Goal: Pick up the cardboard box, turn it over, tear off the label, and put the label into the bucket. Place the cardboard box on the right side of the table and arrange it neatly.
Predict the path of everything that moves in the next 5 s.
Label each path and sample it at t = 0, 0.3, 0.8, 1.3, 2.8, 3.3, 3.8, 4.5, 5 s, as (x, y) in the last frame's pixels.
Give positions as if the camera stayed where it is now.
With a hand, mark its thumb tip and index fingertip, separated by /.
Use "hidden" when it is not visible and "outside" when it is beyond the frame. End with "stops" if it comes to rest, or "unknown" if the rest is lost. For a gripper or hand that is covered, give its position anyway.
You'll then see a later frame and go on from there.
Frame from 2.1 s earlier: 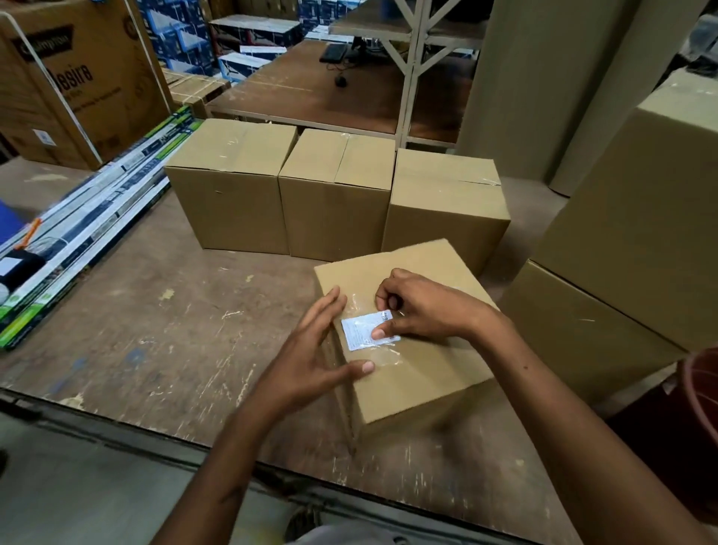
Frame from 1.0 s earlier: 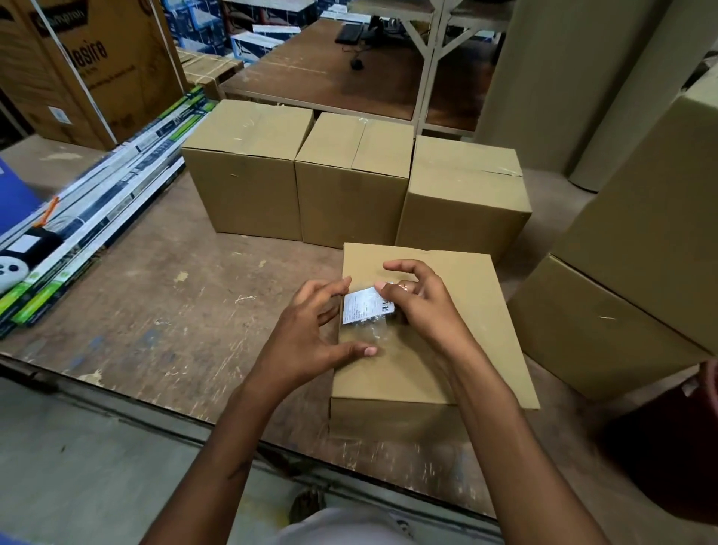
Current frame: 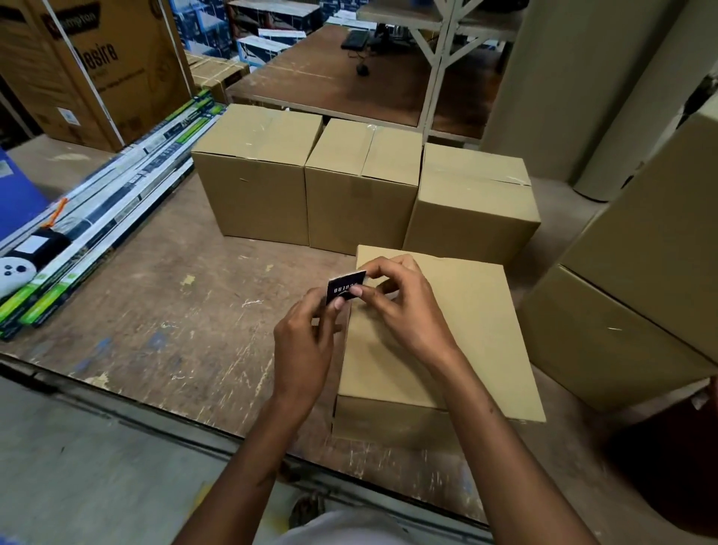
white barcode label with clear tape: (346, 288) (354, 294) (363, 298) (435, 313) outside outside outside outside hidden
left hand: (338, 295)/(337, 280) (318, 288)/(339, 296) (354, 282)/(351, 268) (423, 284)/(421, 267) outside outside outside (674, 370)/(662, 360) (449, 347)/(430, 313)
right hand: (354, 282)/(357, 276) (377, 289)/(366, 280) (396, 297)/(415, 264) (453, 317)/(471, 295) outside outside outside (665, 375)/(656, 360) (501, 367)/(533, 342)

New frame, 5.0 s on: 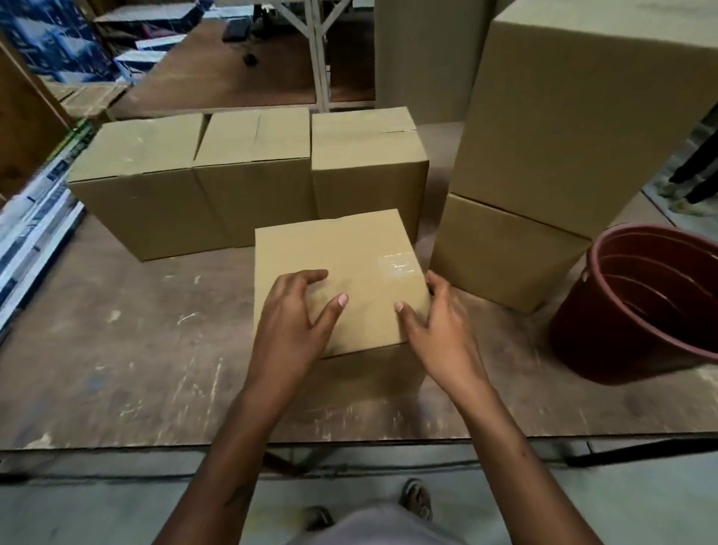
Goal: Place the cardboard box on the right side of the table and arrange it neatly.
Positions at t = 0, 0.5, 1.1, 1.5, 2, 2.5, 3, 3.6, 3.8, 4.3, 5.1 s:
plain cardboard box: (340, 301) (338, 293) (335, 297) (321, 305) (320, 306) (330, 272) (371, 293) (314, 311) (314, 307) (318, 309) (373, 298)
left hand: (342, 291)/(323, 267) (280, 301)/(246, 279) (282, 364)/(229, 316) (221, 343)/(205, 313) (269, 258)/(243, 235) (268, 259)/(244, 242) (273, 292)/(276, 292) (242, 287)/(223, 257) (248, 284)/(230, 255) (254, 280)/(234, 257) (268, 295)/(302, 310)
right hand: (401, 296)/(427, 266) (381, 308)/(414, 284) (360, 368)/(394, 341) (410, 367)/(403, 346) (351, 276)/(383, 256) (346, 252)/(385, 204) (271, 279)/(296, 219) (354, 284)/(381, 261) (352, 281)/(379, 256) (359, 282)/(380, 266) (271, 298)/(297, 273)

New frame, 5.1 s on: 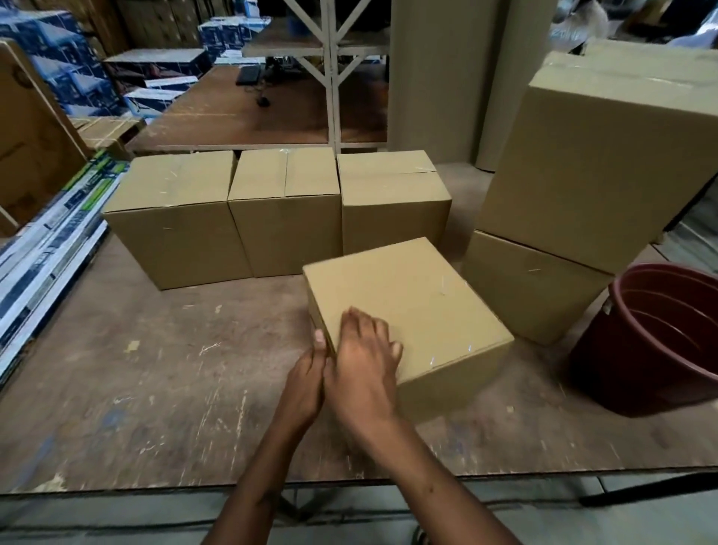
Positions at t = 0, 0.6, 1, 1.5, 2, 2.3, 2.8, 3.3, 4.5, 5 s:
plain cardboard box: (406, 329) (390, 339) (381, 338) (411, 314) (424, 348) (452, 312) (504, 363) (514, 345) (530, 338) (530, 338)
left hand: (318, 326)/(341, 341) (339, 314)/(331, 300) (335, 303)/(317, 301) (359, 315)/(338, 288) (356, 360)/(336, 316) (355, 368)/(330, 321) (416, 396)/(400, 352) (452, 390)/(428, 345) (407, 367)/(389, 327) (296, 332)/(281, 303)
right hand: (326, 329)/(346, 304) (428, 310)/(443, 289) (424, 320)/(465, 297) (456, 337)/(509, 306) (461, 396)/(533, 354) (480, 420)/(572, 395) (507, 459)/(583, 451) (534, 437)/(595, 439) (455, 377)/(467, 345) (333, 327)/(339, 299)

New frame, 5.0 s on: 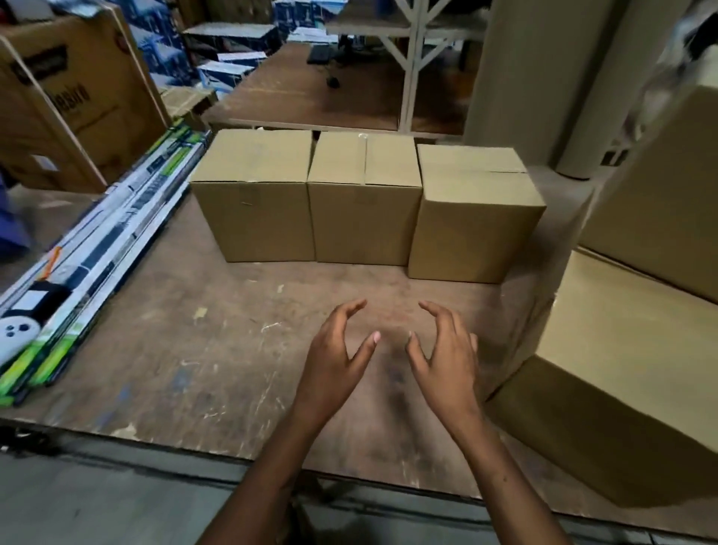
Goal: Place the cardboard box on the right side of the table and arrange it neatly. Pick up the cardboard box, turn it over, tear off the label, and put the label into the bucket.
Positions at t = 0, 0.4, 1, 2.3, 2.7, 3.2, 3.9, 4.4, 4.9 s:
plain cardboard box: (256, 196) (256, 196) (251, 186) (276, 292) (349, 314) (414, 335) (417, 343) stops
white barcode label with clear tape: hidden hidden hidden (276, 280) (346, 311) (413, 341) (420, 368) (417, 362) (412, 361)
left hand: (376, 329)/(363, 296) (272, 261)/(264, 233) (232, 194)/(223, 171) (233, 354)/(203, 348) (279, 375)/(256, 364) (346, 399)/(324, 383) (403, 388)/(387, 344) (381, 353)/(399, 326) (376, 355)/(391, 324)
right hand: (413, 329)/(422, 300) (314, 263)/(323, 238) (287, 209)/(289, 174) (303, 356)/(342, 333) (361, 396)/(401, 378) (424, 426)/(469, 413) (457, 403)/(463, 373) (399, 355)/(441, 360) (394, 352)/(446, 370)

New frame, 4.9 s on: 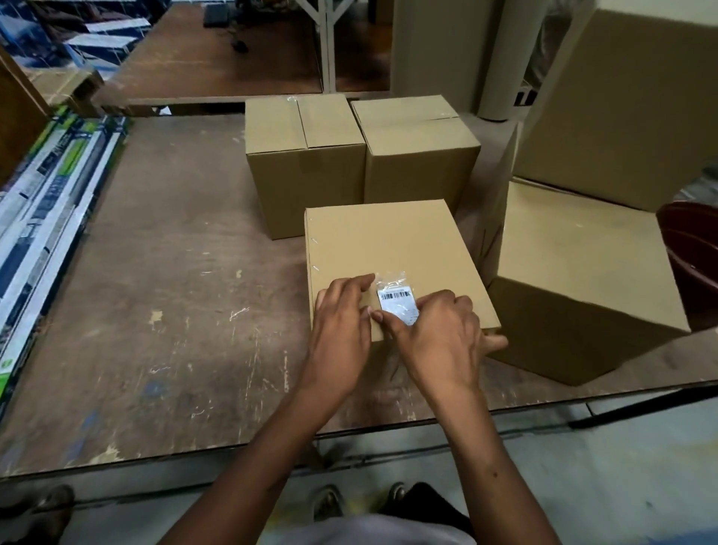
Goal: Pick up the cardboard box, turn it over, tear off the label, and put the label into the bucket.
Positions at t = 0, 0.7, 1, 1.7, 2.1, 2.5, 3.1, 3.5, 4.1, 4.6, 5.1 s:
white barcode label with clear tape: (397, 305) (401, 309) (402, 311) (406, 306) (414, 316) (425, 335) (496, 284) (461, 284) (487, 332) (589, 305) outside
left hand: (361, 309)/(370, 277) (374, 305)/(374, 295) (372, 300)/(376, 289) (379, 285)/(381, 296) (401, 349)/(397, 307) (393, 347)/(403, 317) (420, 353)/(409, 308) (442, 311)/(430, 308) (463, 291)/(459, 286) (564, 286)/(560, 288) (712, 267)/(703, 260)
right hand: (378, 301)/(426, 308) (394, 316)/(423, 299) (389, 312)/(409, 302) (406, 286)/(409, 296) (417, 310)/(420, 320) (423, 331)/(418, 333) (492, 280)/(476, 269) (460, 282)/(453, 276) (502, 313)/(494, 299) (602, 308)/(595, 309) outside

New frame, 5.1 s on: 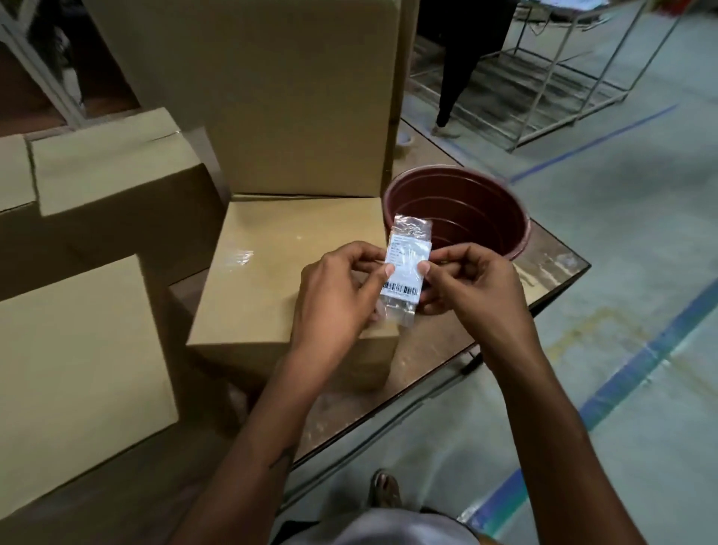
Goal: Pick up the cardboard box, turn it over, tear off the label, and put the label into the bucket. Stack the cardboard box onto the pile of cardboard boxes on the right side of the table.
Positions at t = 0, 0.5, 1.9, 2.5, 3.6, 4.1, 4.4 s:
plain cardboard box: (81, 388) (81, 388) (81, 388) (81, 388) (85, 388) (86, 460) (98, 413)
white barcode label with clear tape: (405, 267) (445, 222) hidden hidden hidden hidden hidden
left hand: (387, 261)/(383, 253) (420, 236)/(420, 203) (166, 397)/(157, 356) outside outside outside outside
right hand: (425, 262)/(430, 259) (458, 221)/(480, 204) (194, 351)/(188, 336) outside (98, 440)/(94, 387) (46, 403)/(73, 331) (38, 398)/(48, 314)

